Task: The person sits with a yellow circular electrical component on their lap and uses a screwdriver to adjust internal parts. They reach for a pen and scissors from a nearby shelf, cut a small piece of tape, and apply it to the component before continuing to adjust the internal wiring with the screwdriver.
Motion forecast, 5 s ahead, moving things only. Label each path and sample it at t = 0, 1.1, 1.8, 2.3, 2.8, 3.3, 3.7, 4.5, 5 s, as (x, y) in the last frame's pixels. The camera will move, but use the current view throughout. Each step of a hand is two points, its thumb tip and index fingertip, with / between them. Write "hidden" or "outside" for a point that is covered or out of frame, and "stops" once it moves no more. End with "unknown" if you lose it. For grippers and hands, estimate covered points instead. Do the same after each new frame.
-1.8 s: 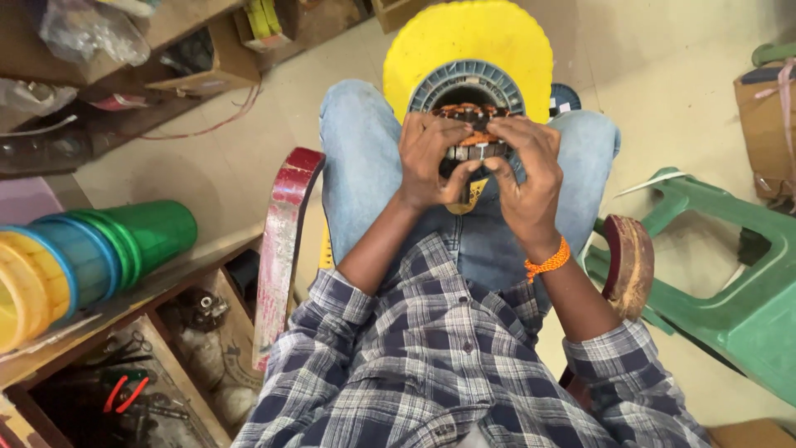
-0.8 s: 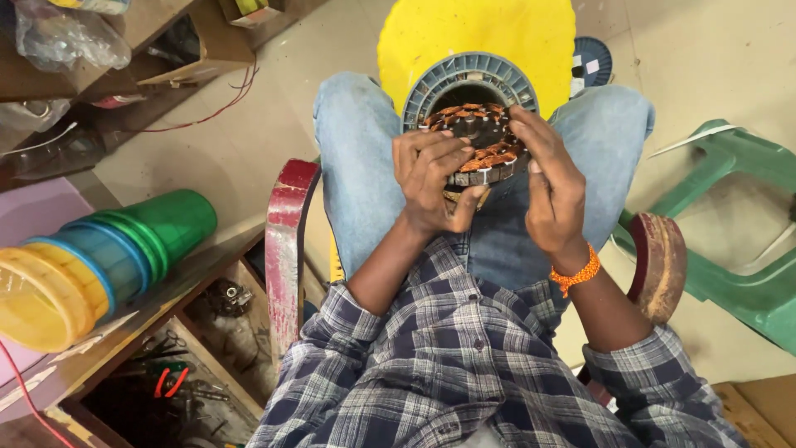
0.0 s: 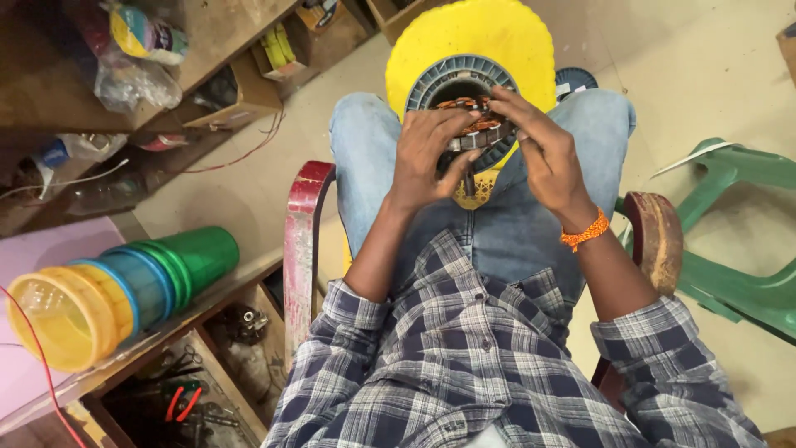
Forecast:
left hand: (476, 153)/(471, 113) (448, 170)/(417, 101) (478, 175)/(467, 128) (488, 155)/(476, 121) (494, 157)/(477, 118) (495, 149)/(486, 121) (454, 160)/(446, 120) (474, 158)/(468, 127) (465, 158)/(450, 97)
right hand: (523, 133)/(495, 104) (505, 144)/(494, 105) (506, 161)/(496, 117) (505, 147)/(491, 106) (508, 142)/(492, 104) (509, 137)/(495, 101) (510, 135)/(494, 103) (497, 151)/(496, 102) (499, 152)/(496, 100)

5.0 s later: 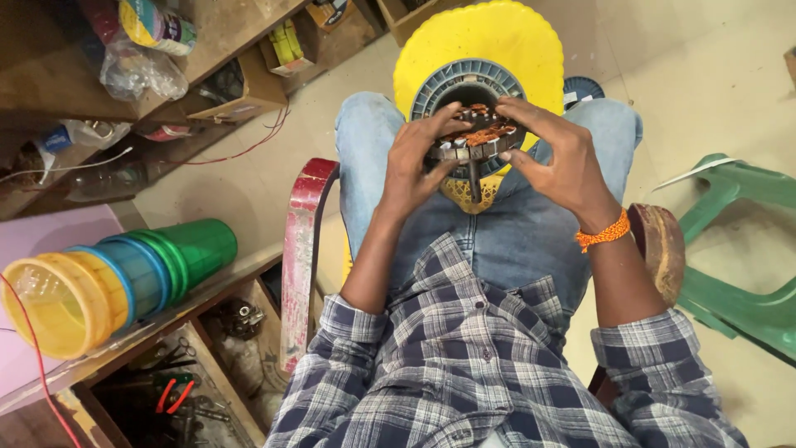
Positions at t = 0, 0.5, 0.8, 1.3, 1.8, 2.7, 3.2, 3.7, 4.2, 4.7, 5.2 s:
copper-wound motor stator with shaft: (474, 134) (469, 106) (474, 108) (469, 106) (473, 105) (486, 131) (490, 137) (490, 137) (482, 127) (478, 101) (477, 95)
green-handled screwdriver: hidden hidden hidden hidden hidden hidden outside outside (673, 163) (590, 86) (569, 82)
left hand: (469, 162)/(458, 101) (476, 124)/(465, 73) (478, 126)/(468, 77) (434, 131)/(432, 90) (467, 123)/(460, 82) (486, 161)/(488, 113) (431, 199)/(431, 174) (417, 201)/(421, 183) (472, 166)/(473, 117) (482, 119)/(475, 54) (482, 113)/(482, 70)
right hand: (504, 158)/(504, 105) (500, 148)/(508, 89) (499, 148)/(504, 93) (511, 140)/(515, 84) (506, 143)/(507, 93) (595, 99)/(594, 68) outside outside (680, 165)/(682, 149) (585, 82)/(585, 63) (565, 79)/(565, 63)

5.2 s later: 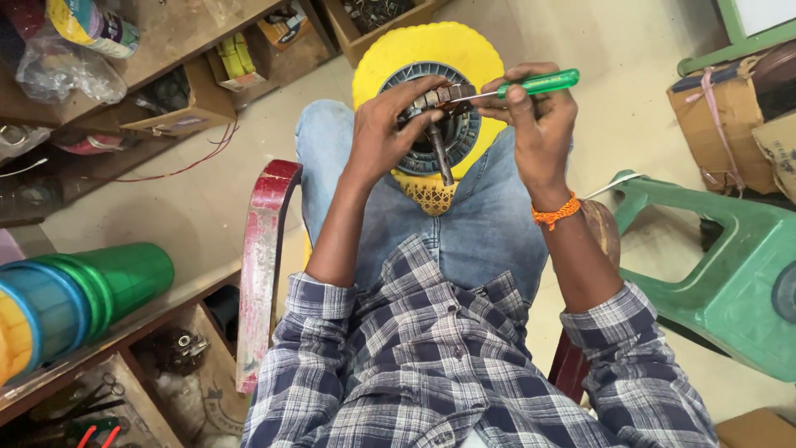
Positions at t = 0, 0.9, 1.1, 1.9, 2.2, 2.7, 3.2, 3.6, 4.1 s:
copper-wound motor stator with shaft: (435, 102) (442, 109) (446, 128) stops
green-handled screwdriver: (517, 88) (505, 107) (552, 131) (513, 127) (497, 121) (502, 107) (505, 132) (498, 121) (538, 151)
left hand: (441, 117)/(441, 77) (450, 122)/(447, 86) (450, 151)/(452, 117) (453, 158)/(454, 118) (455, 155)/(458, 120) (458, 154)/(461, 118) (460, 156)/(463, 116) (458, 156)/(459, 121) (453, 156)/(459, 113)
right hand: (515, 84)/(512, 73) (492, 100)/(492, 94) (539, 122)/(539, 113) (500, 122)/(501, 111) (479, 118)/(485, 100) (483, 108)/(484, 96) (482, 133)/(486, 117) (473, 122)/(474, 103) (518, 149)/(522, 137)

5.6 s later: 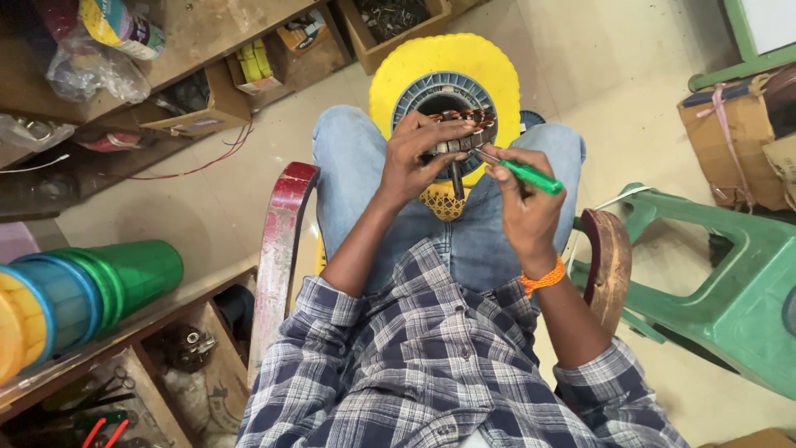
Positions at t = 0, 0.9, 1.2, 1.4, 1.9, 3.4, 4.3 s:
copper-wound motor stator with shaft: (455, 134) (456, 133) (450, 105) (445, 102) (446, 108) (450, 130) (450, 130)
green-handled screwdriver: (520, 171) (569, 169) (590, 166) (579, 168) (574, 169) (579, 173) (580, 156)
left hand: (462, 156)/(466, 127) (446, 155)/(449, 111) (443, 127)/(440, 88) (438, 122)/(438, 85) (436, 129)/(437, 89) (415, 157)/(404, 125) unknown
right hand: (497, 163)/(502, 153) (572, 168)/(554, 155) (611, 166)/(575, 158) (599, 168)/(564, 161) (596, 167)/(560, 163) (600, 169)/(565, 167) (600, 141)/(565, 146)

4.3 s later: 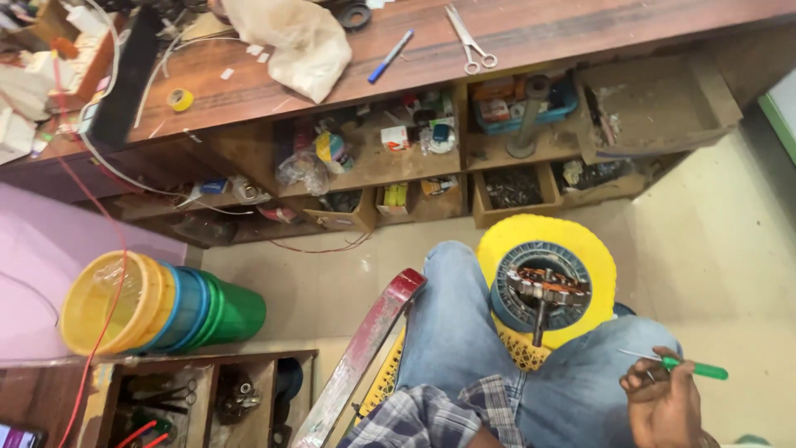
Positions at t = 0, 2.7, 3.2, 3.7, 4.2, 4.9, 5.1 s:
green-handled screwdriver: (675, 363) (689, 361) (689, 361) (683, 359) (681, 358) (688, 379) (691, 379)
right hand: (699, 355)/(658, 347) (721, 350)/(672, 339) (719, 352)/(671, 339) (713, 350)/(667, 338) (707, 348)/(665, 334) (711, 385)/(669, 372) (712, 387)/(671, 376)

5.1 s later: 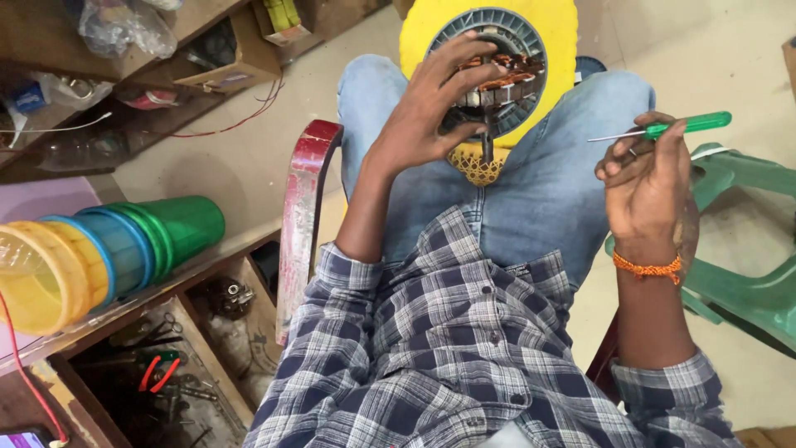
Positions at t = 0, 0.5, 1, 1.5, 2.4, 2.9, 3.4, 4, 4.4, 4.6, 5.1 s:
copper-wound motor stator with shaft: (493, 82) (496, 85) (500, 86) (497, 47) (489, 41) (482, 40) (487, 96) (491, 90) stops
green-handled screwdriver: (663, 128) (659, 128) (656, 128) (654, 126) (648, 125) (648, 132) (656, 136) (628, 142) (653, 157) (666, 144) (592, 72)
left hand: (485, 132)/(501, 71) (493, 122)/(506, 67) (501, 113)/(504, 74) (508, 58)/(503, 7) (501, 42)/outside (470, 21)/outside (485, 121)/(491, 54) (492, 125)/(501, 87) (500, 121)/(504, 89) (503, 121)/(508, 85) (516, 117)/(519, 72)
right hand: (687, 129)/(640, 132) (686, 126)/(639, 129) (683, 125)/(635, 127) (682, 123)/(636, 121) (676, 121)/(628, 119) (673, 129)/(628, 127) (681, 135)/(633, 136) (601, 147)/(605, 137) (611, 146)/(630, 144) (615, 126)/(640, 124) (540, 68)/(567, 64)

